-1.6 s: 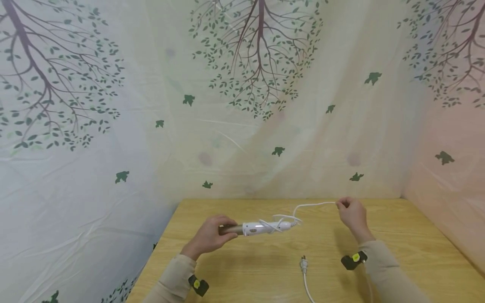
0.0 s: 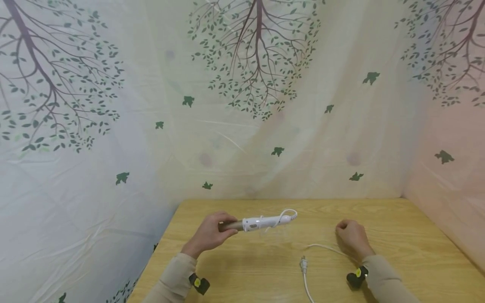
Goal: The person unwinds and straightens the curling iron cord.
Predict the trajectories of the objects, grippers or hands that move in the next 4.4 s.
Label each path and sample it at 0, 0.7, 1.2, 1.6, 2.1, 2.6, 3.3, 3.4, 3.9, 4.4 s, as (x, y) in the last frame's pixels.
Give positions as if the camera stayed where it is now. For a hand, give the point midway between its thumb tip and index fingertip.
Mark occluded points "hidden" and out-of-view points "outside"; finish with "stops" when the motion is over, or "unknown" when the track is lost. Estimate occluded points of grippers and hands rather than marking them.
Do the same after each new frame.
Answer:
white curling iron with cord: (258, 223) (257, 217) (258, 214) (259, 213) (259, 212) (257, 213) (257, 213) (256, 213) (252, 213) (247, 212)
left hand: (239, 227) (239, 222) (240, 220) (241, 219) (241, 219) (239, 220) (239, 220) (238, 220) (235, 219) (232, 219)
right hand: (338, 229) (297, 225) (276, 234) (269, 237) (269, 239) (276, 236) (285, 240) (286, 241) (293, 253) (298, 256)

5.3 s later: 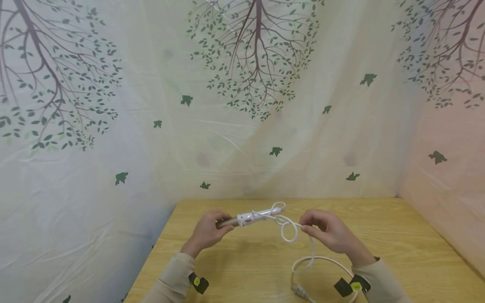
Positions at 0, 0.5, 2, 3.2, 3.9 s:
white curling iron with cord: (251, 218) (252, 222) (254, 229) (253, 226) (249, 221)
right hand: (303, 228) (305, 212) (313, 204) (306, 231) (301, 248)

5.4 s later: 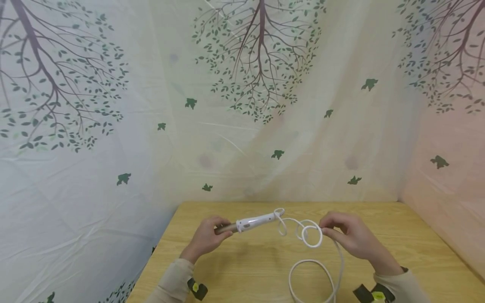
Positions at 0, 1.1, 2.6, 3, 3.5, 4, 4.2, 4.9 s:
white curling iron with cord: (249, 224) (246, 223) (244, 223) (243, 223) (243, 223) (243, 223) (242, 223) (238, 218)
right hand: (321, 231) (327, 203) (316, 225) (311, 238) (300, 244) (299, 247) (299, 248) (316, 238)

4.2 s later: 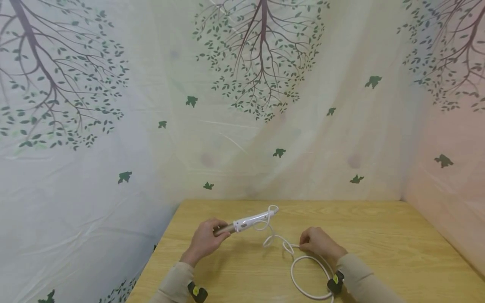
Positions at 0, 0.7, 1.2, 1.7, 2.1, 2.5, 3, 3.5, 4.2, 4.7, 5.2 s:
white curling iron with cord: (244, 223) (240, 218) (237, 216) (231, 212) (218, 207) (208, 205) (184, 205) (192, 210) (200, 221) (203, 224) (204, 228)
left hand: (230, 230) (226, 227) (225, 225) (218, 222) (207, 217) (196, 218) (176, 218) (184, 222) (191, 232) (193, 235) (194, 238)
right hand: (301, 247) (318, 238) (327, 231) (336, 226) (355, 222) (377, 220) (418, 238) (413, 241) (402, 246) (398, 248) (397, 250)

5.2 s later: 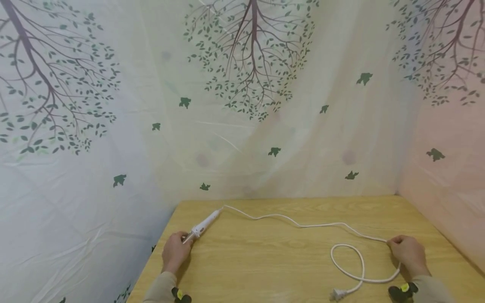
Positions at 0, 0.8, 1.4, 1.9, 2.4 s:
white curling iron with cord: (201, 228) (203, 229) (204, 231) (208, 235) (211, 236)
left hand: (191, 238) (193, 239) (193, 242) (194, 245) (222, 214)
right hand: (391, 244) (390, 244) (388, 243) (385, 238) (335, 204)

